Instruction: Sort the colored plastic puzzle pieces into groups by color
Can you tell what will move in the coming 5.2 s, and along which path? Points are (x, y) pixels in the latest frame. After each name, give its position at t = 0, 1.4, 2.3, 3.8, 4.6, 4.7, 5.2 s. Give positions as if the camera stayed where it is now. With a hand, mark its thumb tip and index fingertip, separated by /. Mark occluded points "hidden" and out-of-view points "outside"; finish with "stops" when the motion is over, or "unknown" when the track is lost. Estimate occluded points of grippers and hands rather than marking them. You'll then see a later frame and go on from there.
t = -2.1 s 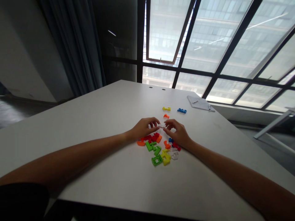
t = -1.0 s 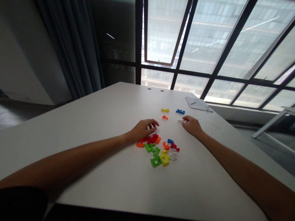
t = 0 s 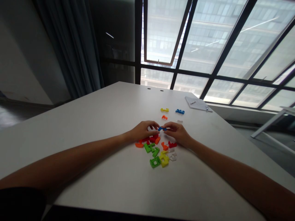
blue T-shaped puzzle piece: (162, 129) (170, 120) (187, 113) stops
small red puzzle piece: (172, 145) (172, 145) (172, 145) (158, 125) stops
right hand: (164, 133)/(163, 128) (172, 122)/(172, 119) (189, 115)/(188, 111) (161, 130)/(162, 126) stops

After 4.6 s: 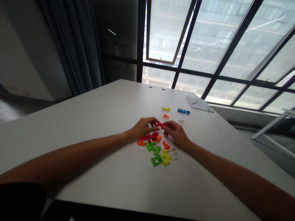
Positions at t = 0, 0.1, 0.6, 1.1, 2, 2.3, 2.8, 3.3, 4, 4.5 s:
small red puzzle piece: (160, 125) (160, 124) (161, 125) (160, 126) (153, 106) stops
red puzzle piece with hole: (155, 134) (155, 134) (155, 134) (155, 134) (155, 134) (155, 134) (159, 130) (160, 127) stops
left hand: (161, 129)/(159, 125) (161, 129)/(159, 125) (161, 130)/(158, 125) (160, 129)/(159, 125) (153, 108)/(148, 105) (149, 115)/(148, 114) (155, 133)/(157, 125) (157, 129)/(157, 126) stops
right hand: (163, 128)/(163, 125) (163, 128)/(163, 125) (163, 129)/(163, 125) (163, 130)/(163, 128) (164, 131)/(161, 129) (160, 134)/(154, 130) (161, 129)/(161, 128) (162, 128)/(162, 127) (162, 130)/(163, 127) (162, 131)/(164, 127)

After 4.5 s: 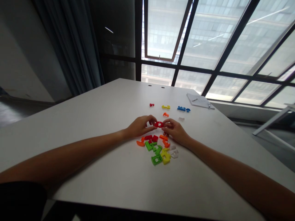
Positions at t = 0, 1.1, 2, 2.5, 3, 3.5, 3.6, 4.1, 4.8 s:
red puzzle piece with hole: (159, 124) (153, 106) stops
red puzzle piece with hole: (155, 139) (155, 139) (155, 136) (159, 129) (157, 125) (144, 106) (145, 106) (148, 106) (148, 106)
red T-shaped puzzle piece: (148, 138) (148, 138) (148, 138) (148, 138) (148, 138) (148, 138) (148, 138) (148, 138) (159, 128)
left hand: (156, 128)/(156, 123) (153, 108)/(149, 107) (150, 125)/(153, 121) (156, 132)/(159, 125) (157, 128)/(156, 123) (146, 107)/(143, 106) (147, 107)/(144, 102) (150, 124)/(150, 125) (159, 125)/(157, 123)
right hand: (162, 129)/(163, 125) (162, 129)/(161, 128) (158, 137)/(156, 134) (162, 126)/(161, 130) (162, 128)/(161, 123) (162, 130)/(159, 128) (162, 130)/(159, 128) (162, 132)/(159, 131) (159, 132)/(161, 127)

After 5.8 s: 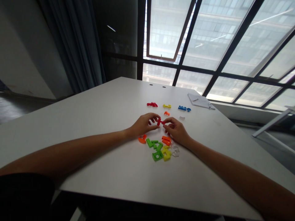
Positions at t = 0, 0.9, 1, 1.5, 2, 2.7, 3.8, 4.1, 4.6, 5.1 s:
red T-shaped puzzle piece: (160, 122) (160, 122) (160, 122) (160, 122) (155, 117) (150, 106) stops
orange T-shaped puzzle piece: (142, 140) (142, 140) (142, 140) (142, 140) (142, 140) (142, 140) (161, 123) (161, 121) (161, 122) (168, 121)
left hand: (160, 127)/(160, 119) (161, 127)/(160, 120) (160, 127)/(160, 120) (160, 127)/(161, 120) (155, 121)/(154, 117) (150, 116)/(146, 117) (161, 124)/(160, 130) (161, 126)/(160, 126) stops
right hand: (163, 126)/(164, 123) (164, 126)/(164, 123) (164, 126)/(165, 123) (164, 126)/(165, 124) (166, 124)/(165, 119) (163, 129)/(161, 130) (164, 127)/(163, 125) (166, 124)/(165, 123) (165, 126)/(165, 124) (172, 121)/(171, 117)

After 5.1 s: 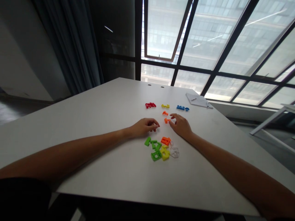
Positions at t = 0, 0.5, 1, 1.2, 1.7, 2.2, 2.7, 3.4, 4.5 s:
flat orange puzzle piece: (166, 139) (166, 139) (166, 139) (165, 137) (160, 128) (160, 126) (166, 123) (167, 118) (167, 117)
left hand: (160, 127)/(159, 128) (160, 129)/(159, 130) (165, 140)/(165, 137) (164, 139)/(163, 136) (159, 129)/(157, 127) (159, 129)/(156, 125) (158, 126)/(157, 123) (157, 131)/(158, 131) (161, 141)/(162, 138)
right hand: (170, 121)/(170, 117) (168, 123)/(166, 117) (169, 125)/(163, 121) (169, 125)/(164, 123) (162, 131)/(161, 128) (164, 129)/(160, 127) (169, 125)/(168, 121) (169, 123)/(167, 121) (164, 131)/(163, 133)

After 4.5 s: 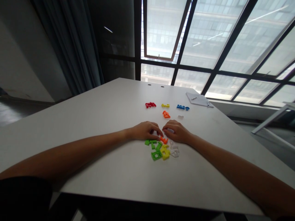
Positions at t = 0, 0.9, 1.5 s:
notched orange puzzle piece: (164, 140) (162, 125) (164, 123)
left hand: (161, 140)/(163, 138) (160, 125)/(159, 123) (158, 123)/(159, 121)
right hand: (165, 131)/(163, 132) (166, 127)/(164, 121) (167, 124)/(167, 122)

